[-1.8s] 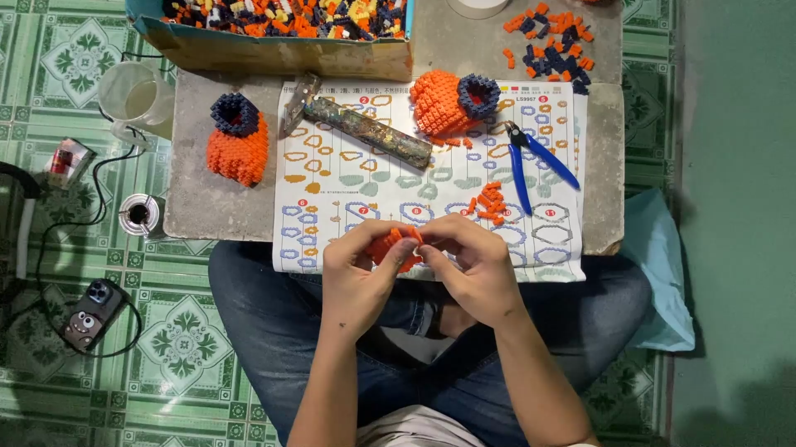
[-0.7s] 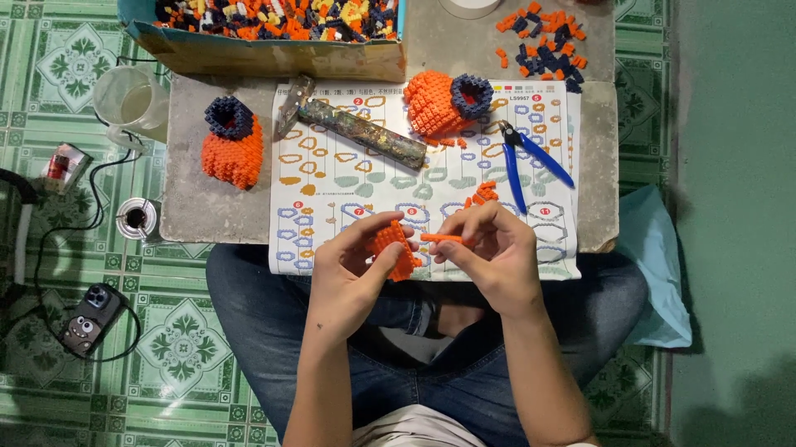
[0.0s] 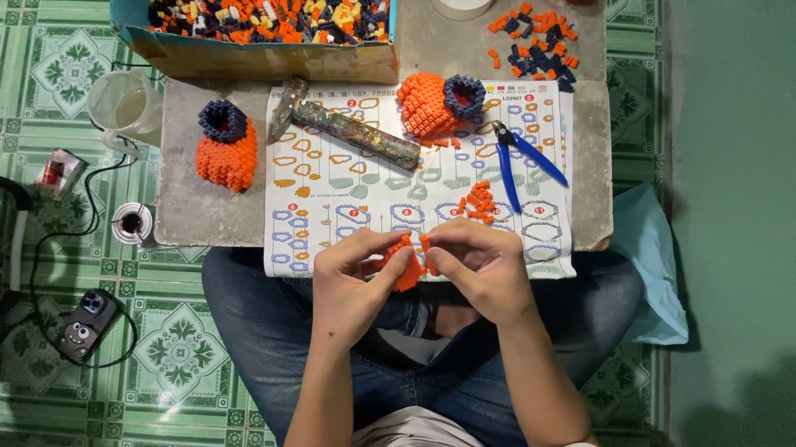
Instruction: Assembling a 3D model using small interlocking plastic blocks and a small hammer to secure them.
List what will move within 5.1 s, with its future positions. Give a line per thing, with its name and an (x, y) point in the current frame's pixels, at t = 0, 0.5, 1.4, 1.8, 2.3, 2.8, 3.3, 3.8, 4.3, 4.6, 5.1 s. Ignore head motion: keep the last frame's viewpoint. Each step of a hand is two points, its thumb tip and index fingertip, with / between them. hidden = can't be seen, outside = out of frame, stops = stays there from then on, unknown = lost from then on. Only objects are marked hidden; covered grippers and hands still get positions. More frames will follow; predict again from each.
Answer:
flat orange block assembly: (404, 264) (405, 265) (407, 265) (407, 266) (410, 263) (413, 264) (413, 260) (411, 254) (407, 249) (399, 250) (357, 226)
left hand: (410, 255)/(406, 231) (414, 257)/(408, 233) (417, 256)/(412, 231) (417, 256)/(415, 234) (418, 254)/(414, 234) (421, 256)/(419, 235) (414, 253)/(413, 229) (418, 246)/(413, 223) (410, 240)/(402, 218) (411, 240)/(407, 224) (360, 201)/(346, 190)
right hand: (431, 253)/(424, 241) (424, 253)/(414, 243) (423, 252)/(417, 244) (423, 256)/(418, 248) (425, 249)/(420, 241) (428, 248)/(423, 243) (426, 246)/(419, 239) (425, 243)/(420, 233) (419, 252)/(416, 232) (415, 251)/(411, 236) (395, 189)/(387, 160)

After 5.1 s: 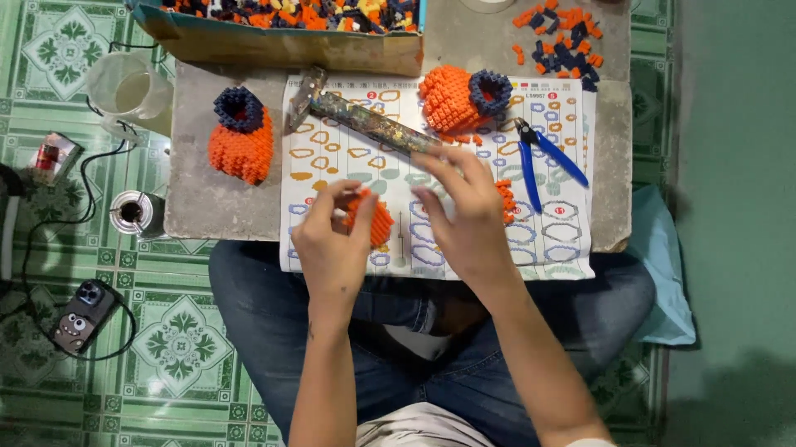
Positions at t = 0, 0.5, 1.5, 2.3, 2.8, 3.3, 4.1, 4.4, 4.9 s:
flat orange block assembly: (371, 220) (359, 195) (362, 195) (362, 193) (363, 194) (366, 198) (369, 214) (373, 215) (375, 217)
small worn hammer: (361, 120) (339, 119) (387, 189) (419, 220) (416, 218) (398, 213) (395, 141) (390, 122) (402, 140)
left hand: (375, 194)/(360, 182) (368, 222)/(351, 191) (372, 217)/(358, 189) (370, 222)/(353, 190) (369, 224)/(355, 193) (373, 227)/(347, 191) (364, 248)/(351, 211) (355, 244)/(348, 219) (324, 220)/(320, 204)
right hand: (413, 184)/(409, 153) (399, 161)/(364, 113) (428, 233)/(408, 196) (457, 277)/(442, 234) (452, 272)/(437, 231) (432, 254)/(412, 218) (440, 200)/(412, 147) (431, 171)/(405, 129) (381, 251)/(391, 201)

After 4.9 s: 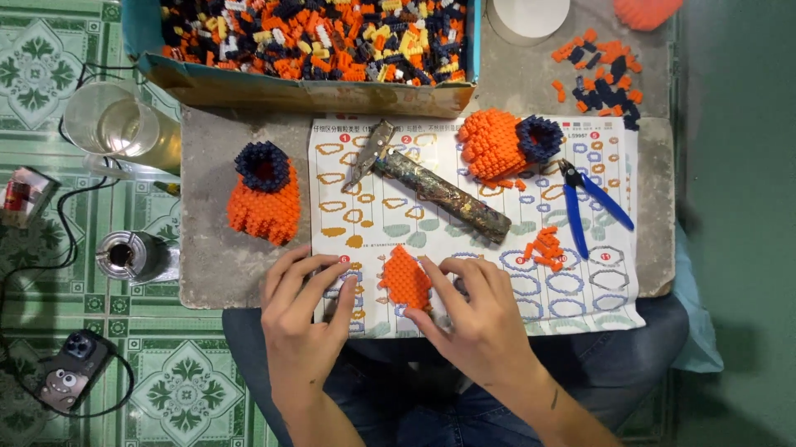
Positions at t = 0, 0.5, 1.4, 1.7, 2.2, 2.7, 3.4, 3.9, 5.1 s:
flat orange block assembly: (405, 278) (406, 279) (406, 284) (407, 284) (405, 285) (392, 283) stops
small worn hammer: (430, 187) (430, 187) (430, 187) (430, 187) (430, 187) (430, 187) (430, 187) (423, 188) (388, 173)
left hand: (350, 283)/(346, 267) (352, 278)/(348, 266) (350, 279)/(350, 263) (349, 281)/(348, 267) (344, 282)/(342, 268) (346, 282)/(346, 267) (346, 280)/(345, 265) (348, 284)/(346, 271) (512, 282)/(515, 269)
right hand: (411, 310)/(422, 259) (408, 316)/(428, 268) (419, 321)/(433, 276) (414, 319)/(428, 274) (413, 316)/(426, 276) (402, 317)/(415, 275) (404, 316)/(420, 273) (483, 242)/(477, 201) (555, 261)/(548, 247)

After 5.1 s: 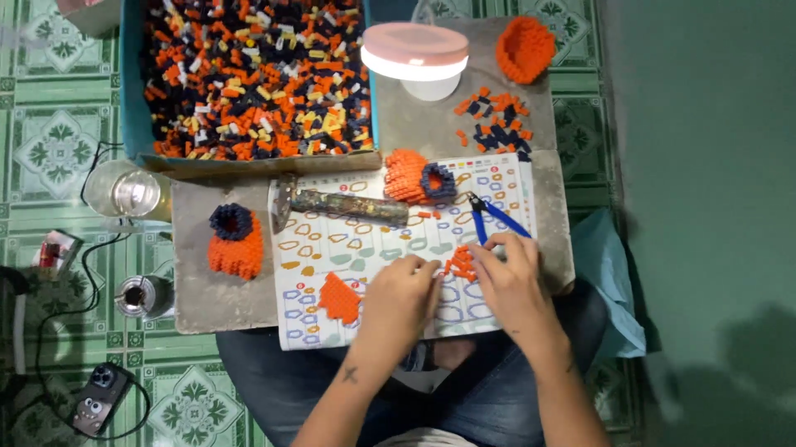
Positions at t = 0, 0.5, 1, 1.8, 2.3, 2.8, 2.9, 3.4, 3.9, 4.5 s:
narrow orange block piece: hidden hidden (424, 338) (423, 342) (417, 337) (414, 324) (416, 321) (409, 314) (412, 296) (396, 295)
left hand: (438, 277)/(440, 267) (442, 280)/(442, 271) (427, 346)/(416, 334) (422, 350)/(414, 338) (416, 342)/(408, 335) (417, 333)/(408, 322) (417, 335)/(411, 320) (411, 326)/(407, 312) (407, 303)/(406, 292) (396, 302)/(388, 286)
right hand: (475, 258)/(468, 247) (472, 260)/(465, 254) (435, 346)/(442, 334) (434, 357)/(434, 340) (429, 351)/(425, 336) (428, 335)/(423, 321) (430, 335)/(426, 319) (420, 328)/(418, 312) (452, 261)/(452, 248) (417, 315)/(413, 301)

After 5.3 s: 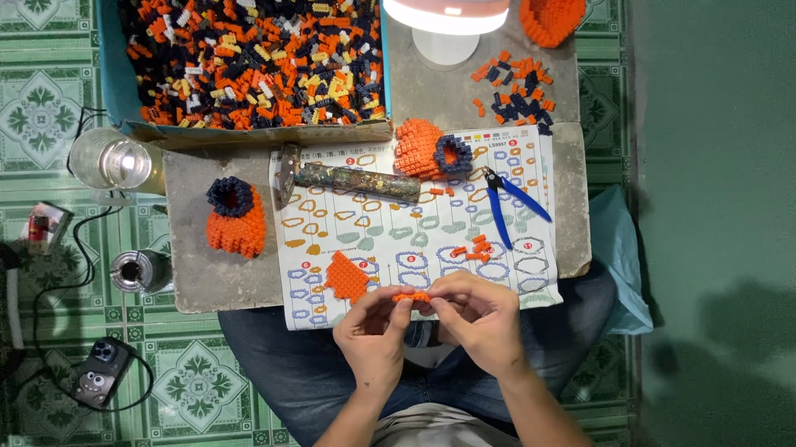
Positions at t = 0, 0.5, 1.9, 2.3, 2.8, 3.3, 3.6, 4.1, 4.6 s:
flat orange block assembly: (347, 277) (347, 277) (362, 269) (356, 287) (344, 294) (353, 298) stops
narrow orange block piece: (412, 297) (401, 334) (426, 308) (440, 294) (435, 298) (436, 294) (409, 289) (375, 284) (372, 283)
left hand: (410, 304)/(402, 290) (412, 343)/(395, 326) (381, 284)/(347, 251) (366, 300)/(347, 273) (352, 307)/(335, 280) (356, 303)/(351, 283) (362, 305)/(358, 282) stops
right hand: (435, 308)/(432, 297) (421, 343)/(419, 332) (439, 317)/(426, 305) (441, 313)/(438, 279) (435, 313)/(434, 289) (437, 307)/(434, 289) (410, 298)/(405, 280) (382, 295)/(374, 280) (379, 294)/(372, 280)

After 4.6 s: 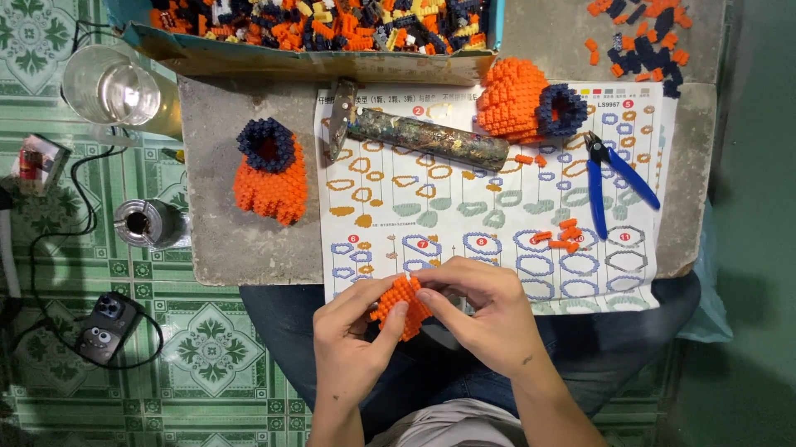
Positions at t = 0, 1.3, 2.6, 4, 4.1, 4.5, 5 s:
flat orange block assembly: (400, 307) (360, 291) (340, 261) (382, 293) (383, 293) (390, 295) (391, 293)
narrow orange block piece: (414, 286) (459, 287) (427, 249) (414, 279) stops
left hand: (404, 311)/(402, 281) (363, 304)/(345, 263) (345, 288)/(314, 236) (393, 313)/(370, 265) (394, 314)/(373, 265) (398, 314)/(381, 266) (401, 314)/(388, 268)
right hand: (423, 300)/(415, 282) (463, 292)/(460, 270) (430, 277)/(391, 236) (425, 294)/(416, 270) (426, 296)/(417, 271) (425, 298)/(418, 275) (421, 300)/(414, 277)

